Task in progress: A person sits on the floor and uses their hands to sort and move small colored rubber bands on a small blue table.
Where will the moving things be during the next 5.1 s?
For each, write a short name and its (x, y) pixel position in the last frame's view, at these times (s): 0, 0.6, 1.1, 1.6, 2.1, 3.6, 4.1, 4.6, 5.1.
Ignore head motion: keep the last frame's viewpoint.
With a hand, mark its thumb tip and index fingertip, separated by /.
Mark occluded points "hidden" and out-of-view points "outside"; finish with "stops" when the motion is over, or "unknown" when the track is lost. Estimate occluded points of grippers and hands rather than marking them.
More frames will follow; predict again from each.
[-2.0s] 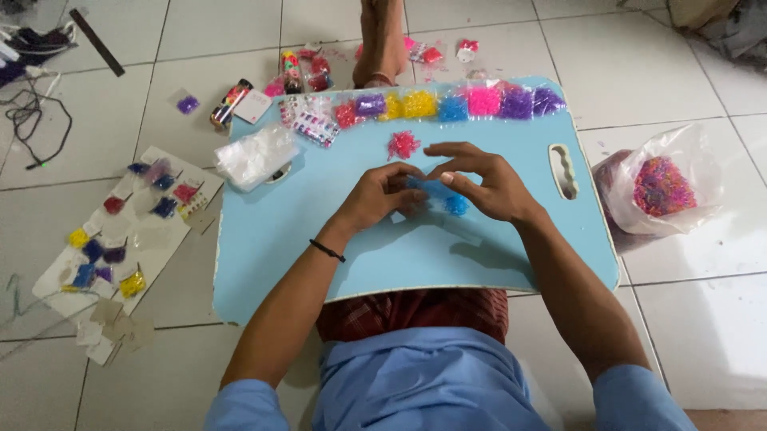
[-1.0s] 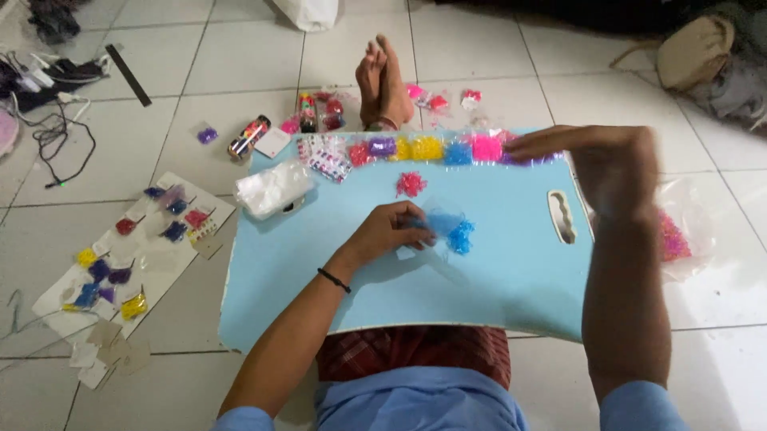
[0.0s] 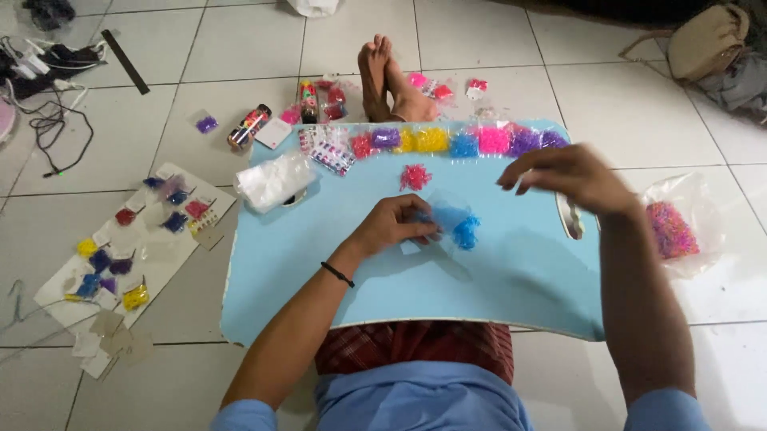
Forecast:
left hand: (433, 232)/(433, 218) (432, 231)/(433, 219) (429, 228)/(431, 215) (433, 230)/(433, 215) (433, 230)/(433, 218) (435, 232)/(438, 217) (433, 239)/(439, 225) (434, 223)/(438, 205) (426, 212)/(424, 201)
right hand: (516, 178)/(501, 179) (467, 226)/(469, 220) (473, 217)/(469, 210) (476, 212)/(471, 203) (477, 207)/(473, 195) (460, 200)/(458, 199) (437, 233)/(436, 231) (460, 190)/(453, 172) (445, 213)/(444, 206)

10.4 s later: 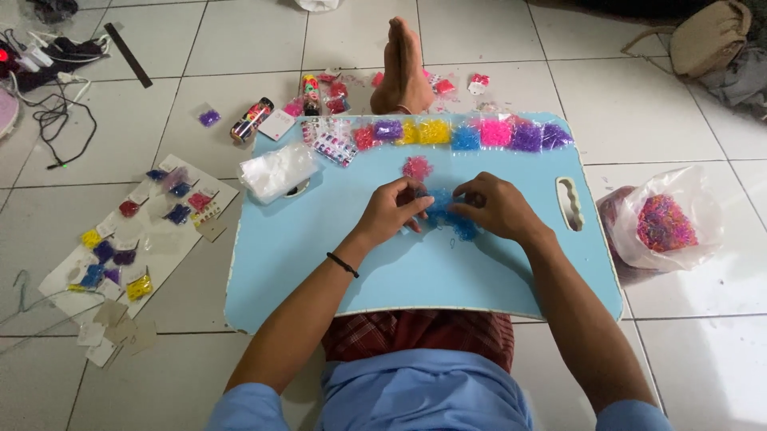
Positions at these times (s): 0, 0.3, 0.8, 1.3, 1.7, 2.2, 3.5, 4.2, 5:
left hand: (428, 201)/(427, 196) (428, 201)/(426, 196) (429, 203)/(428, 198) (430, 202)/(428, 198) (429, 204)/(426, 199) (428, 203)/(427, 198) (432, 216)/(434, 209) (435, 223)/(436, 214) (424, 202)/(424, 195)
right hand: (457, 210)/(457, 196) (455, 212)/(453, 203) (461, 204)/(457, 195) (462, 195)/(457, 189) (464, 189)/(459, 184) (468, 184)/(465, 178) (483, 172)/(491, 165) (490, 158)/(474, 165) (469, 192)/(464, 186)

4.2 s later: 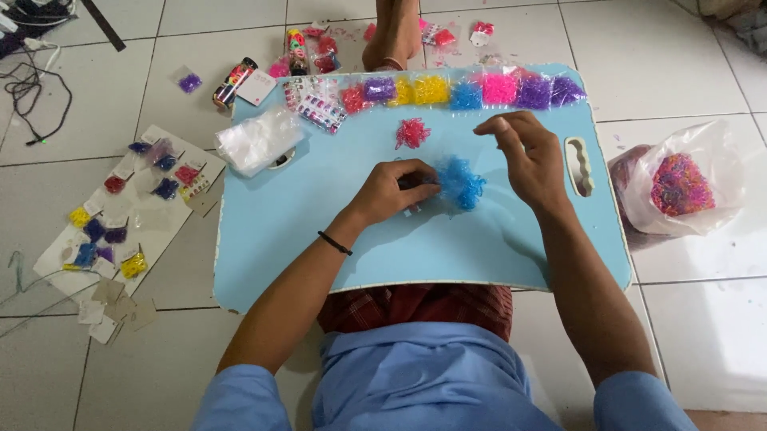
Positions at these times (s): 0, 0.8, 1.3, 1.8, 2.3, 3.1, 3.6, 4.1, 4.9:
left hand: (436, 193)/(437, 182) (423, 169)/(423, 163) (424, 172)/(424, 165) (425, 173)/(425, 166) (436, 194)/(439, 183) (438, 199)/(439, 187) (433, 188)/(439, 172) (430, 184)/(437, 166) (430, 190)/(433, 163)
right hand: (496, 118)/(478, 127) (472, 158)/(467, 151) (471, 162)/(467, 155) (471, 159)/(470, 151) (475, 144)/(482, 140) (457, 172)/(442, 182) (457, 172)/(450, 193) (459, 172)/(444, 178) (461, 168)/(454, 175)

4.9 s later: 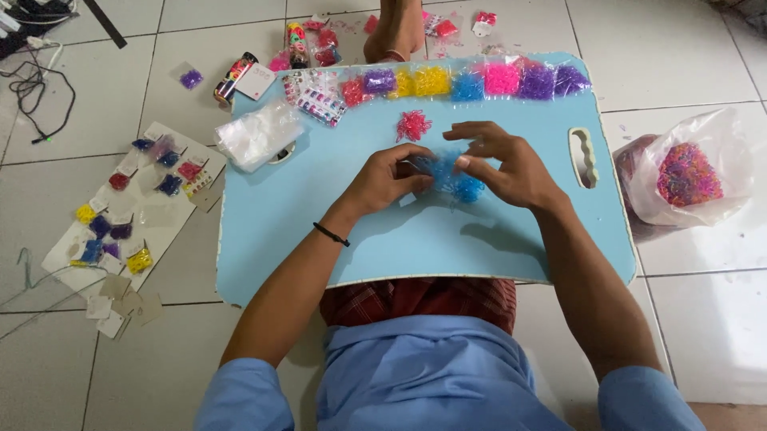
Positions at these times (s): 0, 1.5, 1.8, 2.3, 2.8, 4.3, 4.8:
left hand: (429, 185)/(433, 157) (417, 168)/(420, 146) (419, 166)/(421, 144) (431, 193)/(439, 166) (430, 195)/(438, 165) (428, 193)/(437, 171) (416, 164)/(419, 150)
right hand: (460, 161)/(454, 169) (464, 163)/(459, 153) (466, 159)/(462, 145) (481, 128)/(484, 121) (470, 136)/(462, 149) (454, 161)/(444, 169) (456, 167)/(454, 152)

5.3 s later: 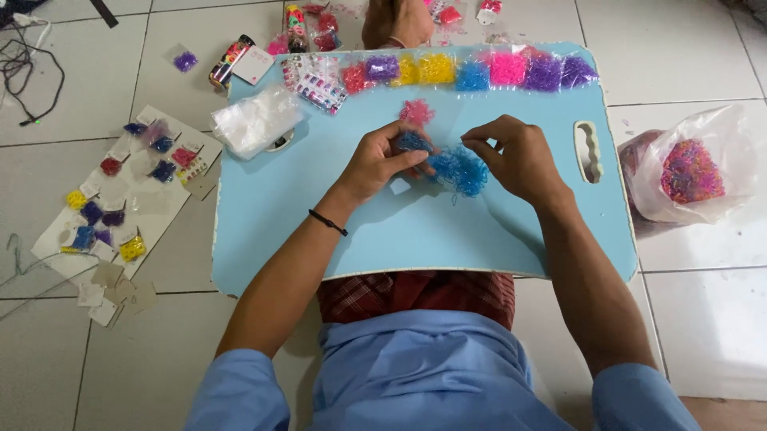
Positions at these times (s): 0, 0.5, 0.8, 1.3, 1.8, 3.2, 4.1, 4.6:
left hand: (423, 155)/(427, 138) (424, 156)/(429, 139) (429, 165)/(433, 149) (431, 169)/(436, 153) (432, 170)/(438, 154) (434, 179)/(447, 146) (434, 170)/(447, 140) (426, 161)/(449, 137)
right hand: (476, 144)/(468, 134) (475, 142)/(469, 129) (485, 117)/(491, 102) (483, 117)/(479, 111) (481, 117)/(484, 114) (460, 151)/(439, 156) (459, 150)/(453, 175) (455, 149)/(445, 161)

